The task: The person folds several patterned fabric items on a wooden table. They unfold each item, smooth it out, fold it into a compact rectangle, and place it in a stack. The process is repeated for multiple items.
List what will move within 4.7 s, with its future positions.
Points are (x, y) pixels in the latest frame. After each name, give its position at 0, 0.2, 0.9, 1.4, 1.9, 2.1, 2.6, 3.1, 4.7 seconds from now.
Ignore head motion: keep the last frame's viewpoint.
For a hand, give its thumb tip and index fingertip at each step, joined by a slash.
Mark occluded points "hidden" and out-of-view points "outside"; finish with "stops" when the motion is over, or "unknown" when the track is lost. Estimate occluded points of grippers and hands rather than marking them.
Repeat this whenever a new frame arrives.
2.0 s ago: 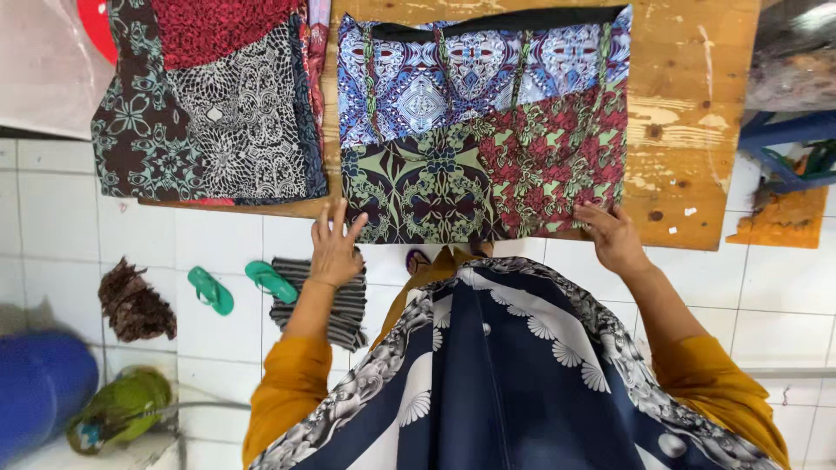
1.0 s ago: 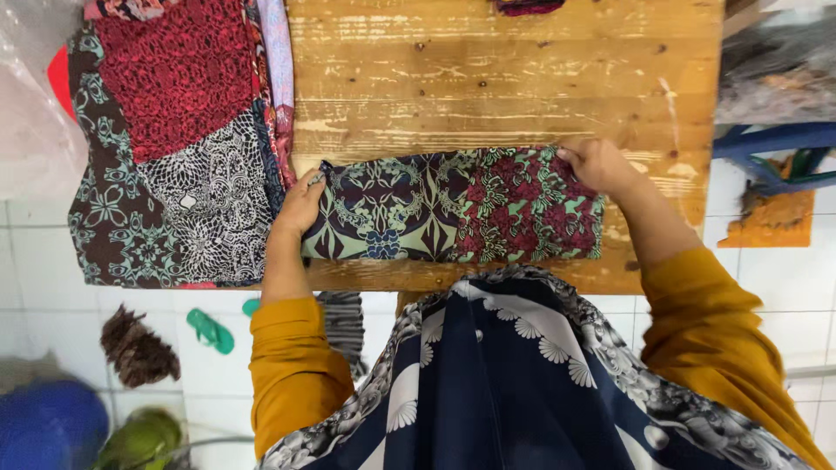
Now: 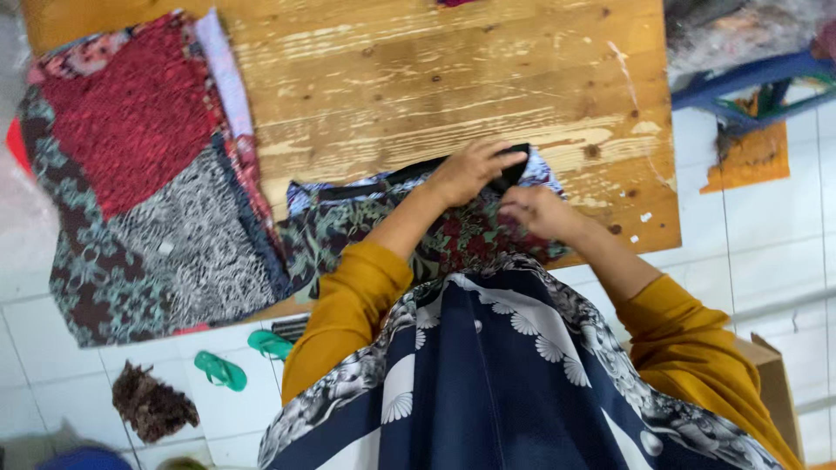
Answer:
blue, green and maroon patchwork tote bag: (431, 232) (432, 225) (420, 221) (418, 224) (415, 231) (423, 225) (415, 200) (417, 181) (313, 146)
left hand: (500, 176)/(523, 162) (492, 201)/(514, 192) (346, 230)/(344, 201) (352, 225)/(347, 202) (304, 265)/(282, 263) (298, 264)/(288, 266) (273, 211)/(264, 212) (286, 175)/(257, 167) (336, 270)/(335, 264)
right hand: (504, 213)/(502, 208) (508, 215)/(496, 208) (546, 216)/(545, 213) (535, 173)/(536, 160) (542, 204)/(547, 192) (553, 188)/(553, 180) (550, 133)/(551, 133) (539, 129)/(560, 105) (266, 108)/(238, 77)

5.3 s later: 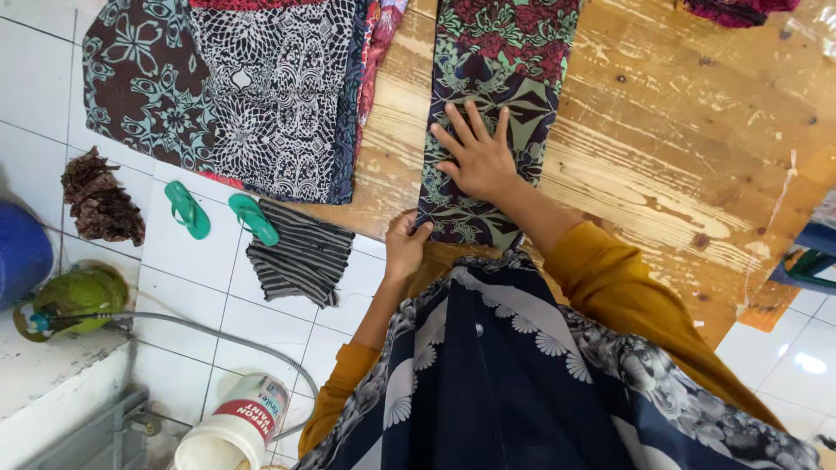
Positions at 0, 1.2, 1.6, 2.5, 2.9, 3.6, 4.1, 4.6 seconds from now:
blue, green and maroon patchwork tote bag: (494, 91) (488, 95) (498, 103) (520, 80) (515, 81) (499, 82) (519, 91) (514, 98)
left hand: (429, 221)/(432, 210) (482, 216)/(477, 182) (432, 214)/(455, 189) (430, 189)/(433, 176) (439, 181)/(433, 180) (442, 173)/(429, 168) (450, 175)/(450, 157) (446, 159)/(434, 145)
right hand: (440, 164)/(436, 124) (517, 87)/(493, 41) (536, 223)/(522, 199) (536, 229)/(545, 221) (544, 176)/(545, 175) (525, 212)/(515, 174) (538, 173)/(542, 152) (545, 171)/(571, 152)

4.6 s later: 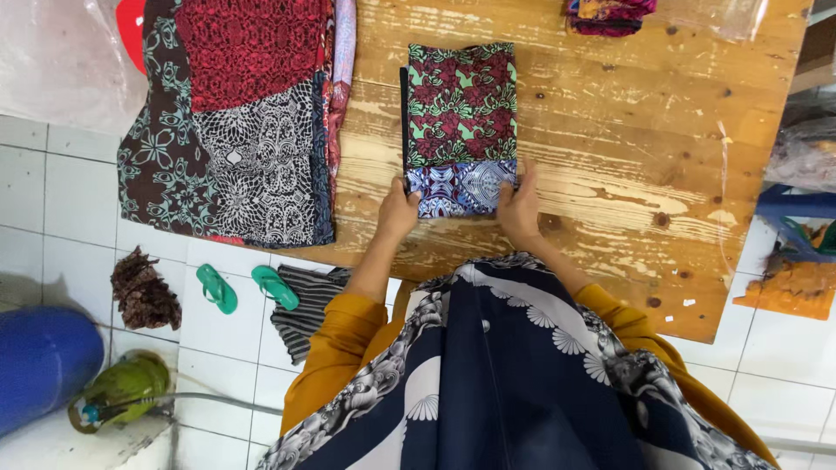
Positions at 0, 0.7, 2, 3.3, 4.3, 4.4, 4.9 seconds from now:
blue, green and maroon patchwork tote bag: (461, 131) (458, 137) (462, 168) (454, 212) (469, 221) (469, 220) (469, 236)
left hand: (417, 196)/(405, 186) (430, 174)/(452, 156) (428, 175)/(446, 152) (432, 204)/(436, 208) (438, 226)/(420, 204) (438, 228)/(429, 215) (424, 262)/(434, 256)
right hand: (505, 186)/(524, 164) (486, 157)/(473, 141) (497, 175)/(472, 158) (490, 216)/(481, 194) (512, 226)/(505, 186) (508, 229)/(506, 198) (512, 243)/(506, 224)

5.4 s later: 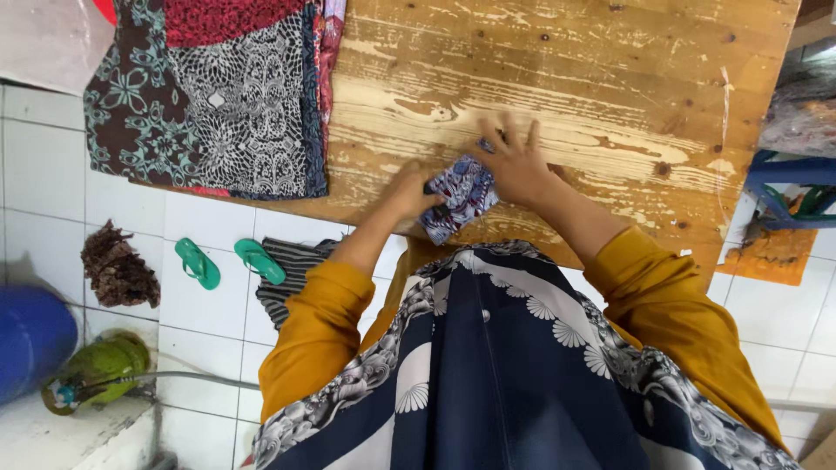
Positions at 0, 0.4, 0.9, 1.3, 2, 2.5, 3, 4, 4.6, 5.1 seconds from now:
blue, green and maroon patchwork tote bag: (461, 195) (473, 203) (475, 210) (471, 202) (465, 203) (468, 189) (466, 182) (467, 180) (464, 147) outside
left hand: (440, 203)/(436, 178) (450, 218)/(450, 200) (458, 214)/(458, 206) (447, 212)/(444, 201) (438, 180)/(443, 175) (436, 166)/(441, 160) (423, 173)/(429, 159) (457, 164)/(455, 137) (463, 98)/(465, 77) (589, 23)/outside
right hand: (496, 183)/(465, 145) (500, 205)/(486, 193) (493, 221)/(498, 207) (496, 210)/(500, 193) (501, 197)/(499, 186) (508, 191)/(502, 175) (513, 169)/(514, 159) (488, 171)/(486, 143) (495, 144)/(486, 127) outside

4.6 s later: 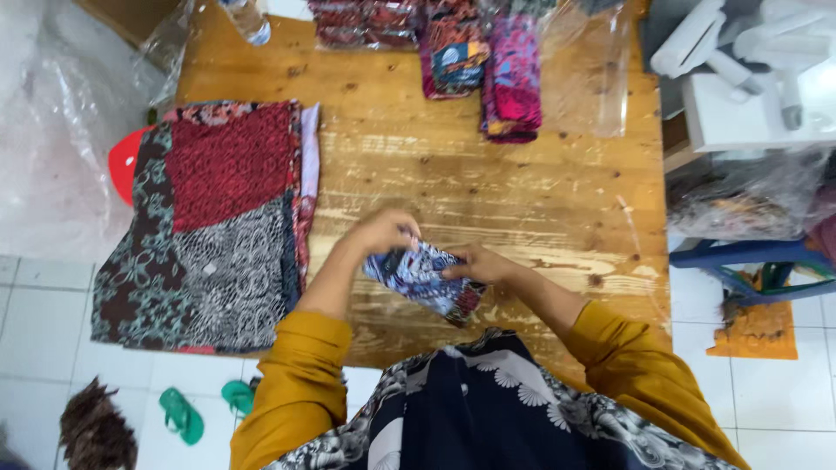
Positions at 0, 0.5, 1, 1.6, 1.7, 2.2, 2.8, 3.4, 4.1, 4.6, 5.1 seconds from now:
blue, green and maroon patchwork tote bag: (425, 277) (496, 145) (491, 65) (491, 70) (495, 66) (542, 26) stops
brown, red and white patchwork tote bag: (202, 232) (202, 232) (202, 232) (202, 232) (202, 232) (202, 232) (202, 232) (221, 233) (245, 244) (212, 235) (277, 168)
left hand: (414, 240)/(414, 223) (496, 178)/(472, 116) (503, 94)/(502, 75) (502, 104)/(500, 80) (508, 115)/(502, 86) (483, 117)/(460, 88) (493, 151)/(488, 112) (307, 268)/(276, 249) (295, 343)/(306, 330) (155, 331)/(147, 324) outside
right hand: (448, 272)/(439, 259) (513, 109)/(504, 110) (505, 27)/(518, 4) (473, 56)/(474, 27) (482, 55)/(483, 26) (529, 60)/(541, 33) (534, 78)/(545, 57) (327, 194)/(326, 188) (307, 147)/(305, 120) (295, 165)/(297, 159) (466, 85)/(457, 71)

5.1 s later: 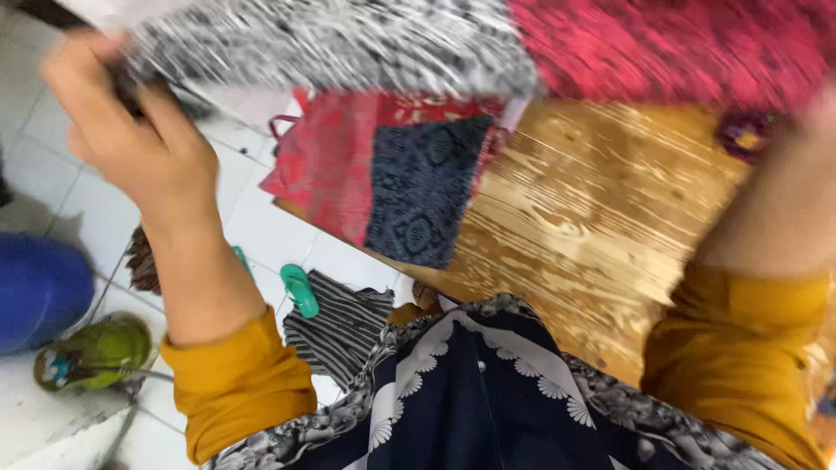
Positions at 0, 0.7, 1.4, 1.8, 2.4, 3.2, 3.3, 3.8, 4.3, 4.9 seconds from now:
brown, red and white patchwork tote bag: (483, 46) (660, 229) (657, 203) (627, 208) (646, 187) (641, 164) (635, 159) (611, 151) (615, 168) (638, 245)
left hand: (151, 111)/(141, 76) (456, 271)/(466, 259) (469, 248)/(457, 230) (459, 253)/(457, 245) (551, 40)/(541, 31) (568, 155)/(559, 125) (570, 150)/(560, 121) (577, 145)/(568, 118) (583, 144)/(570, 114) (478, 283)/(459, 266)
right hand: (777, 22)/outside (707, 328)/(723, 312) (704, 301)/(731, 281) (700, 318)/(722, 301) (743, 88)/(760, 75) (672, 184)/(688, 157) (663, 187)/(679, 161) (677, 196)/(689, 170) (676, 189)/(687, 163) (661, 351)/(689, 325)

